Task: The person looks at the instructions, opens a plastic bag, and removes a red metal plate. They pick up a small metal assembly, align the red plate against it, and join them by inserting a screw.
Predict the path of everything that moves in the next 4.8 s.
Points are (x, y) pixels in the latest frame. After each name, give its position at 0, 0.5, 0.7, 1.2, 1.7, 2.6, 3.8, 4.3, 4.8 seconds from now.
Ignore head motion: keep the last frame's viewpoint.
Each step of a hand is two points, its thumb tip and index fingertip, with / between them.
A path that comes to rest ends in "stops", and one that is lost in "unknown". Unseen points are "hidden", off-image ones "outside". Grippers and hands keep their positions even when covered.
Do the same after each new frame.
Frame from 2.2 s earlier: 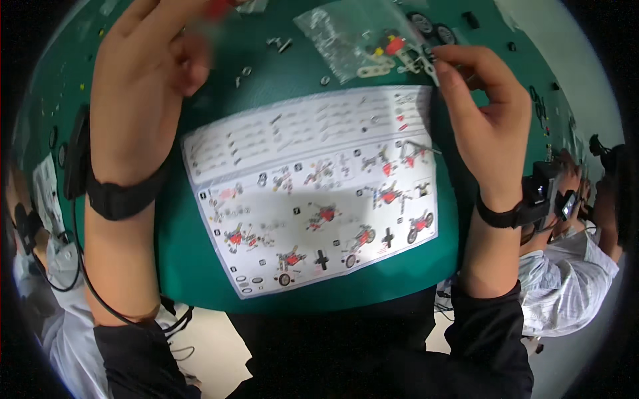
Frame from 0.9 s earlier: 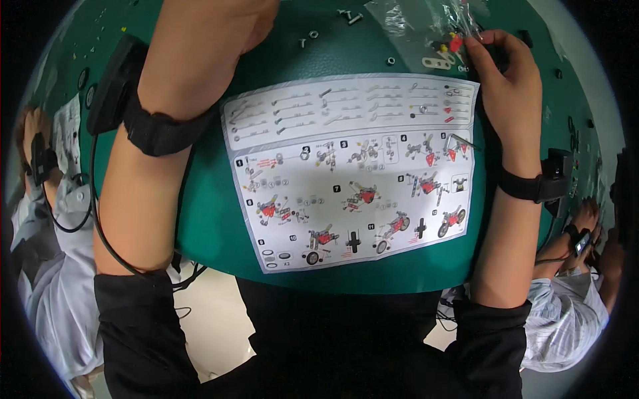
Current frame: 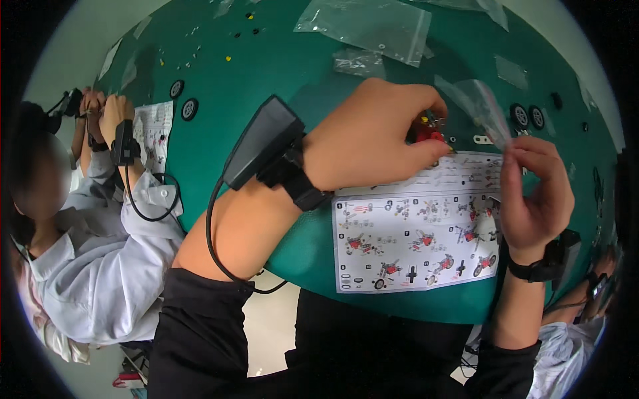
clear zip bag of small parts: (477, 110) (445, 131) (460, 134) (471, 128) (492, 131) (476, 159) (454, 163) (436, 138) (454, 133)
metal assembly with red triangular plate: (429, 130) (429, 116) (429, 110) stops
left hand: (438, 150)/(439, 114) (449, 155)/(449, 148) (457, 156)/(462, 155) (486, 170)/(489, 156) (458, 158)/(462, 155) (463, 184)/(436, 175) (458, 155)/(468, 122) (470, 152)/(462, 105) (464, 149)/(453, 86)
right hand: (512, 153)/(519, 154) (472, 195)/(484, 192) (475, 199)/(488, 196) (479, 189)/(493, 190) (475, 182)/(483, 174) (472, 179)/(473, 192) (447, 229)/(468, 237) (477, 178)/(470, 173) (497, 159)/(492, 160)

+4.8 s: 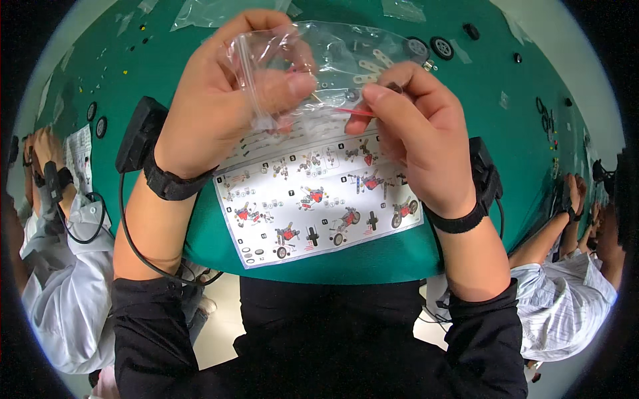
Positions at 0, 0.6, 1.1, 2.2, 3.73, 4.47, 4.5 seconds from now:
clear zip bag of small parts: (318, 78) (349, 65) (359, 67) (317, 85) (360, 81) (348, 89) (349, 90)
left hand: (310, 86)/(300, 30) (285, 83)/(301, 63) (301, 88)/(325, 63) (310, 120)/(315, 98) (318, 106)/(323, 94) (324, 87)/(333, 75) (322, 86)/(331, 74)
right hand: (369, 90)/(368, 94) (386, 80)/(391, 81) (381, 83)/(388, 82) (364, 107)/(377, 98) (390, 94)/(384, 74) (411, 89)/(393, 67) (412, 86)/(394, 65)

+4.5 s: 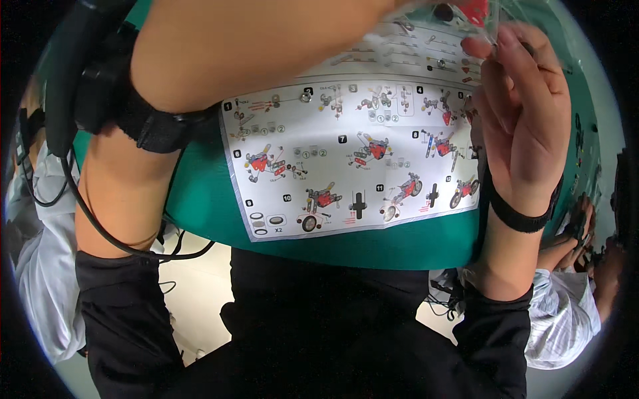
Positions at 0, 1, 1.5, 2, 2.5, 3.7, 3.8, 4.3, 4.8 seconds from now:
clear zip bag of small parts: (455, 24) (464, 9) outside (530, 15) outside stops
right hand: (512, 53)/(494, 22) (515, 28)/outside (511, 31)/(513, 12) (560, 48)/(562, 40) (552, 47)/(573, 47) (442, 61)/(430, 16) (443, 65)/(430, 16) (484, 50)/(474, 1) (469, 40)/outside

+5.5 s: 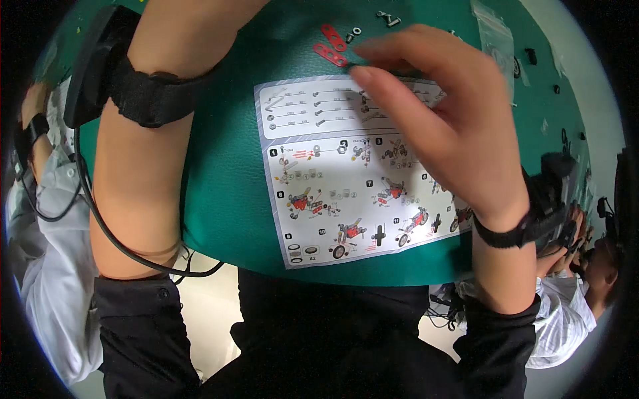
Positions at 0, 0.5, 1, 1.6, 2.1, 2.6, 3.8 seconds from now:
metal assembly with red triangular plate: hidden hidden hidden (376, 31) (390, 34) (377, 51) (437, 53)
red three-hole strip: (330, 56) (309, 57) (416, 71) (437, 55) (429, 55) (433, 59) (440, 75)
left hand: outside outside outside outside (447, 10)/outside (442, 11)/(388, 5) (454, 30)/(433, 11)
right hand: (376, 83)/(377, 55) (336, 54)/(345, 59) (428, 91)/(427, 75) (461, 85)/(465, 62) (453, 82)/(453, 51) (457, 88)/(451, 58) (470, 106)/(468, 85)

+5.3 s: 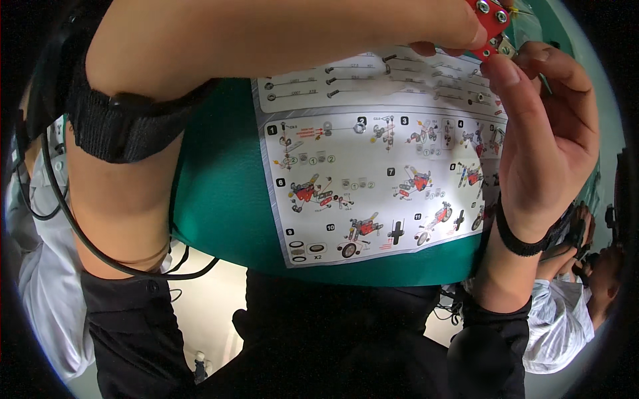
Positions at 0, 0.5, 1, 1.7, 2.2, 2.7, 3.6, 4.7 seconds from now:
metal assembly with red triangular plate: hidden hidden (463, 19) (450, 35) (452, 38) (468, 22) (483, 71) (476, 11)
red three-hole strip: (484, 53) (484, 57) (483, 63) (477, 82) (479, 86) (495, 66) (497, 124) (475, 44)
right hand: (519, 84)/(534, 54) (526, 82)/(536, 53) (530, 78)/(522, 42) (493, 83)/(498, 55) (495, 82)/(500, 57) (540, 76)/(528, 24) (563, 106)/(526, 55) (503, 72)/(484, 57)

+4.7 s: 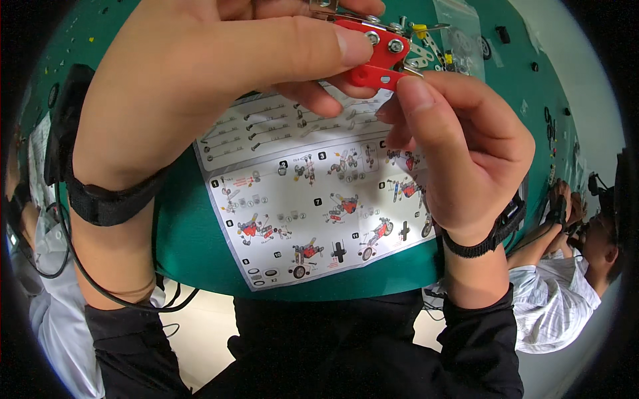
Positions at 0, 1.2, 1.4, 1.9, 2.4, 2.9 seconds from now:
metal assembly with red triangular plate: (377, 44) (369, 39) (365, 33) (399, 101) (397, 132) (396, 100)
red three-hole strip: (380, 78) (387, 80) (391, 76) (413, 153) (407, 184) (414, 155)
left hand: (368, 36)/(360, 11) (393, 45)/(347, 0) (385, 43)/outside (350, 132)/(360, 69) (348, 164)/(347, 84) (370, 158)/(388, 66)
right hand: (413, 97)/(396, 85) (419, 96)/(403, 88) (459, 88)/(415, 75) (488, 101)/(456, 60) (485, 124)/(427, 107) (525, 92)/(421, 28)

